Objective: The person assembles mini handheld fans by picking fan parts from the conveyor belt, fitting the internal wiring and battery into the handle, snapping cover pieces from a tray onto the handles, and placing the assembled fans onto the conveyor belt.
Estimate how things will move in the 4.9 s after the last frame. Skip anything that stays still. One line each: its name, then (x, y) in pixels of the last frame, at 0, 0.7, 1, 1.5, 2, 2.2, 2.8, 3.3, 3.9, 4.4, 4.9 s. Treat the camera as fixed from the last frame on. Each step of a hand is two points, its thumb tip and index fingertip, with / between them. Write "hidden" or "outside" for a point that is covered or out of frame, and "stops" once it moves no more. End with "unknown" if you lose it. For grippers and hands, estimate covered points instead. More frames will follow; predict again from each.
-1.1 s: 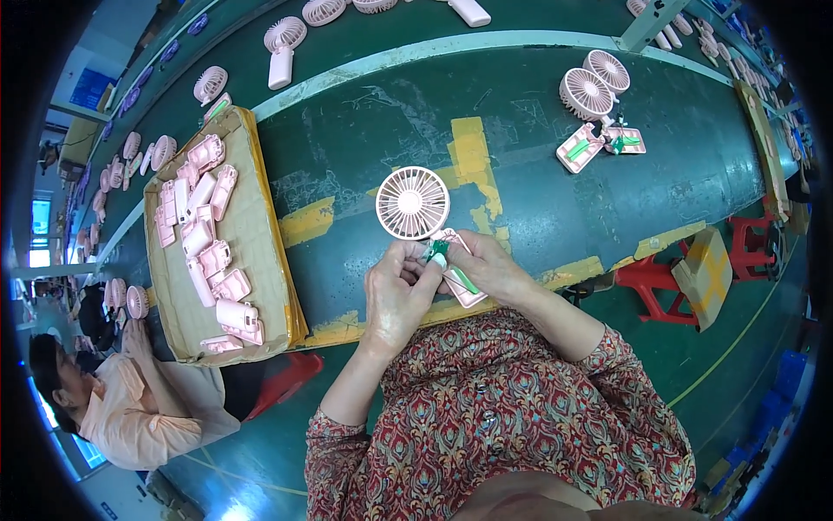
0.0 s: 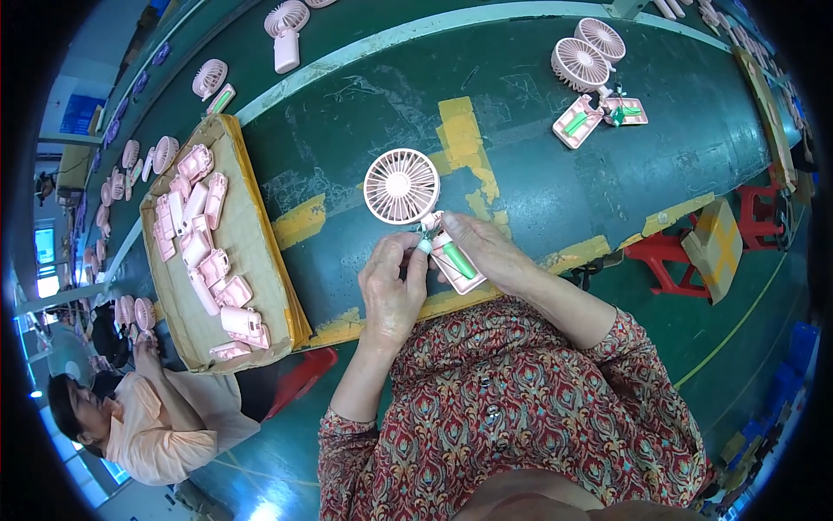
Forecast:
left hand: (419, 250)/(415, 240) (423, 252)/(425, 234) (425, 256)/(431, 240) (430, 259)/(433, 238) (428, 261)/(431, 243) (429, 251)/(433, 242) (428, 247)/(435, 239) (426, 250)/(433, 228) (426, 250)/(429, 219) stops
right hand: (449, 211)/(431, 234) (447, 213)/(431, 237) (442, 211)/(429, 240) (442, 223)/(430, 239) (439, 257)/(422, 244) (439, 261)/(423, 247) (439, 252)/(421, 241) (446, 215)/(431, 224) (451, 231)/(428, 232) stops

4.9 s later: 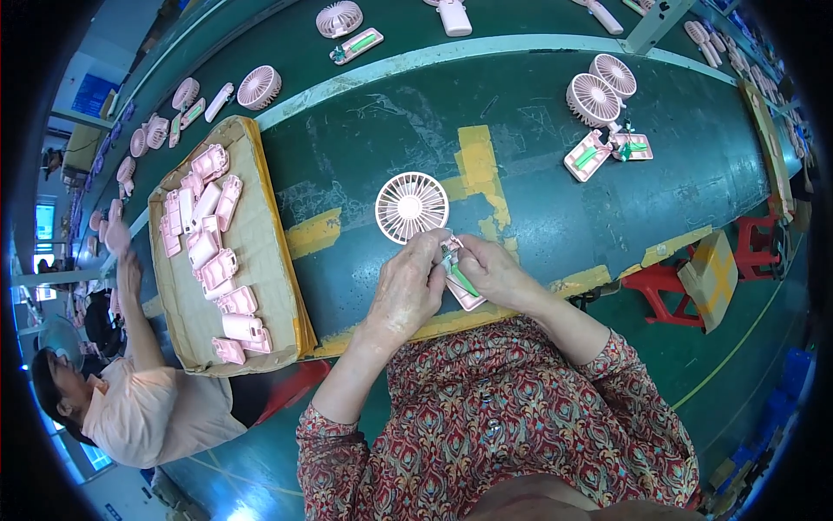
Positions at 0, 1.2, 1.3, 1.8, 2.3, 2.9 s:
pink mini fan with open handle: (429, 232) (442, 219) (455, 213) (453, 213) (447, 216) (448, 221)
pink handle cover piece: (219, 270) (219, 270) (219, 270) (221, 267) (357, 266) (396, 274)
left hand: (437, 268)/(443, 236) (442, 296)/(445, 268) (448, 285)/(455, 259) (229, 273)/(225, 252) (366, 263)/(352, 228) (402, 297)/(373, 272)
right hand: (460, 255)/(450, 250) (456, 235)/(443, 233) (471, 227)/(455, 228) (467, 224)/(450, 230) (459, 229)/(442, 228) (461, 237)/(441, 236)

